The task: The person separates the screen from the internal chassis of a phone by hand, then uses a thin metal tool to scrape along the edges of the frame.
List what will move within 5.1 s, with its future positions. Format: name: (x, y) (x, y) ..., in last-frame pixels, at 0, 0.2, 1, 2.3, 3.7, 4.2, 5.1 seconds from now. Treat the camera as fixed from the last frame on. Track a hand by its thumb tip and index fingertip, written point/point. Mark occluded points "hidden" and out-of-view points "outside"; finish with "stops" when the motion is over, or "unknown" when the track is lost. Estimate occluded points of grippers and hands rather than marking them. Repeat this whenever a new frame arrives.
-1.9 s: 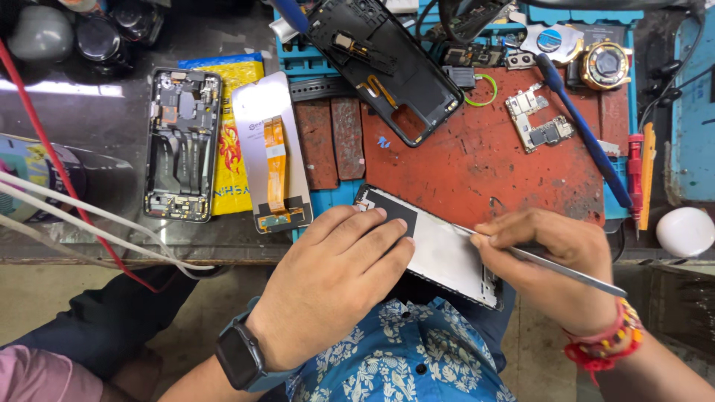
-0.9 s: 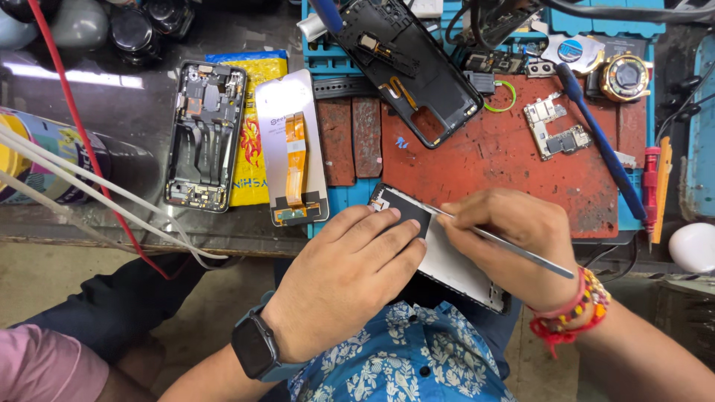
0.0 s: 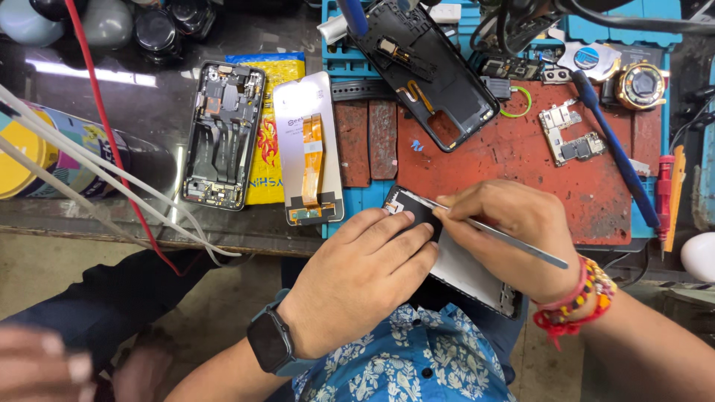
thin metal tweezers: (484, 228) (476, 223) (473, 201) (489, 188) (604, 252) (579, 293) (527, 239)
right hand: (446, 221)/(453, 215) (434, 214)/(443, 210) (418, 200)/(430, 194) (432, 189)/(439, 184) (571, 190)/(560, 197) (511, 234)/(503, 219) (468, 225)/(482, 224)

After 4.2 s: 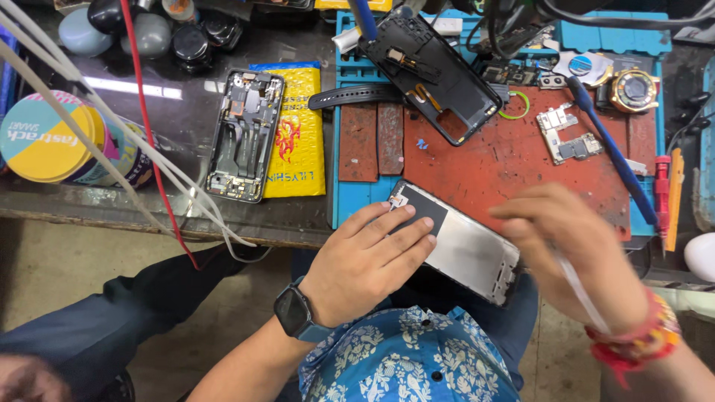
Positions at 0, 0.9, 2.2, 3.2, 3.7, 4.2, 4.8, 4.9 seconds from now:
thin metal tweezers: (572, 279) (523, 231) (503, 209) (524, 222) (526, 217) (448, 216) (497, 227) (461, 221)
right hand: (507, 226)/(500, 211) (467, 219)/(480, 218) (451, 200)/(461, 199) (465, 212)/(473, 212) (461, 204)/(471, 200) (419, 190)/(423, 183) (459, 195)/(462, 183) (430, 195)/(428, 183)

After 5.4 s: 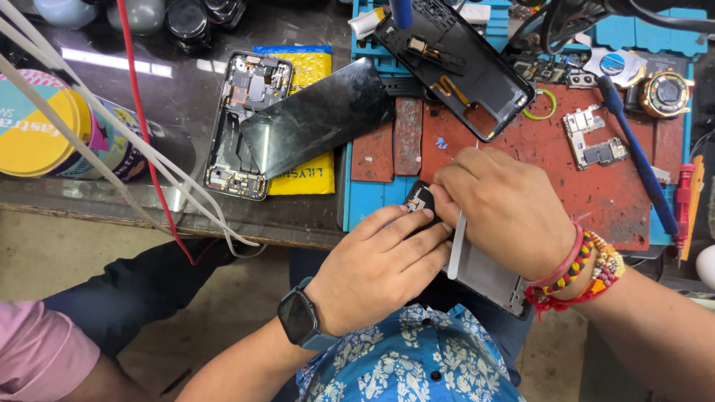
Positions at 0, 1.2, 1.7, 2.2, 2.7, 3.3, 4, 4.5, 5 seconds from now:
phone frame with silver and black panel: (466, 252) (472, 252) (461, 254) (476, 269) (468, 266) (461, 271) (419, 279) (413, 287) (414, 287)
thin metal tweezers: (461, 223) (623, 315) (586, 347) (605, 331) (581, 323) (569, 318) (561, 317) (534, 290) (527, 289)
left hand: (429, 269)/(449, 244) (425, 270)/(446, 246) (426, 276)/(449, 251) (446, 274)/(464, 265) (462, 312)/(434, 245) (493, 356)/(441, 246) (452, 341)/(392, 229) (465, 342)/(409, 238) (466, 347)/(403, 243)
right hand: (437, 192)/(445, 189) (566, 283)/(583, 287) (537, 297)/(530, 275) (544, 297)/(530, 262) (522, 293)/(506, 256) (507, 282)/(493, 243) (511, 286)/(529, 289) (487, 262)/(505, 273) (479, 263)/(496, 268)

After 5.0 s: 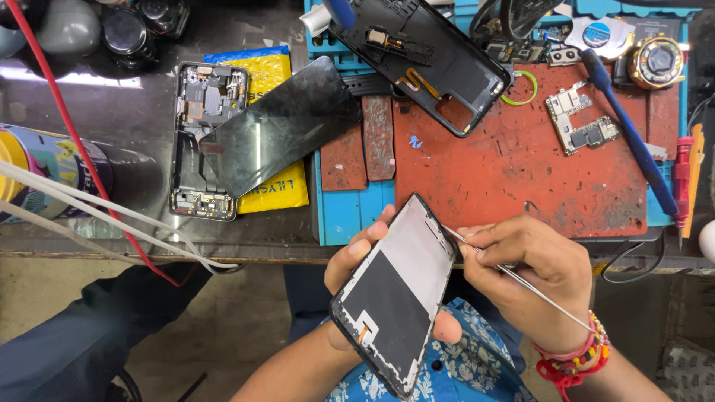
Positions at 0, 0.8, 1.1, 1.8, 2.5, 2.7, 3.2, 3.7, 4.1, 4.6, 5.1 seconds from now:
phone frame with silver and black panel: (397, 288) (399, 286) (401, 287) (397, 287) (398, 283) (396, 283) (373, 255) (369, 253) (361, 231) (360, 233) (379, 267)
thin metal tweezers: (518, 279) (515, 266) (517, 264) (514, 267) (497, 248) (501, 252) (500, 233) (527, 240) (558, 247) (562, 311) (526, 255)
left hand: (456, 344)/(379, 244) (454, 342)/(393, 236) (455, 344)/(376, 245) (451, 346)/(368, 246) (452, 338)/(385, 233) (456, 330)/(385, 236) (408, 310)/(330, 220) (396, 309)/(323, 221) (367, 291)/(316, 202) (367, 286)/(316, 197) (410, 326)/(357, 215)
right hand: (467, 254)/(485, 259) (463, 238)/(476, 239) (463, 237)/(475, 236) (459, 242)/(471, 241) (442, 219)/(457, 220) (449, 221)/(460, 221) (445, 209)/(457, 209) (469, 206)/(481, 202) (509, 203)/(502, 194) (519, 259)/(510, 222) (472, 239)/(487, 241)

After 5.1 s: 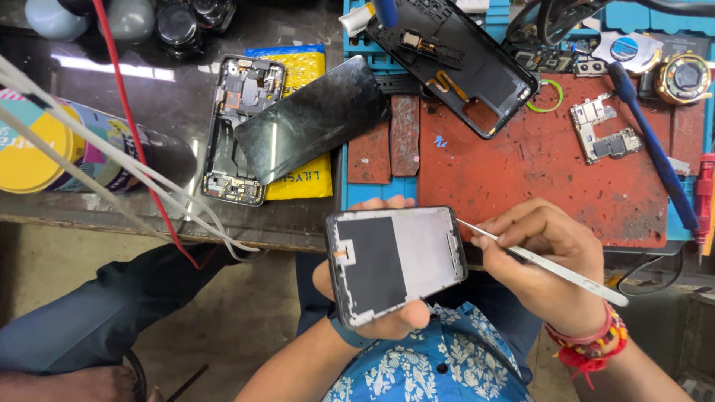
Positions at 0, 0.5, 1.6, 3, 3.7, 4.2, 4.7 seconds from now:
phone frame with silver and black panel: (399, 261) (414, 281) (385, 241) (388, 244) (388, 238) (387, 238) (403, 265)
thin metal tweezers: (542, 261) (540, 260) (519, 257) (527, 263) (525, 255) (531, 251) (533, 290)
left hand: (425, 321)/(380, 210) (455, 346)/(376, 263) (394, 293)/(351, 198) (400, 298)/(346, 207) (400, 291)/(352, 198) (396, 290)/(351, 200) (435, 324)/(379, 215)
right hand: (488, 244)/(504, 246) (482, 238)/(501, 244) (471, 231)/(485, 232) (475, 231)/(488, 234) (472, 226)/(486, 227) (476, 231)/(490, 230) (499, 264)/(506, 253)

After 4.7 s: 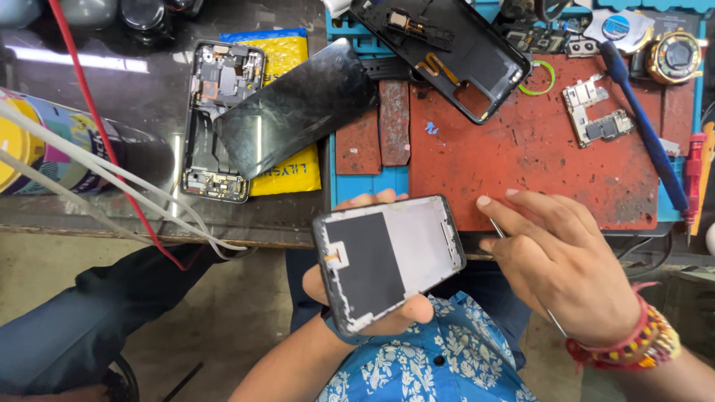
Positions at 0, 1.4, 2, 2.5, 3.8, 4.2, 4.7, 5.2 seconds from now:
phone frame with silver and black panel: (392, 258) (447, 297) (432, 296) (415, 286) (386, 270) stops
thin metal tweezers: (527, 278) (551, 260) (552, 259) (542, 257) (512, 255) (512, 242) (509, 236) (515, 243)
left hand: (427, 318)/(366, 207) (489, 338)/(437, 340) (483, 334)/(400, 320) (477, 330)/(378, 291) (448, 315)/(328, 255) (446, 314)/(325, 253) stops
right hand: (492, 252)/(499, 241) (487, 243)/(508, 249) (492, 237)/(513, 245) (485, 238)/(506, 249) (462, 230)/(476, 230) (461, 220)/(473, 221) (452, 211)/(464, 214) (457, 215)/(466, 216)

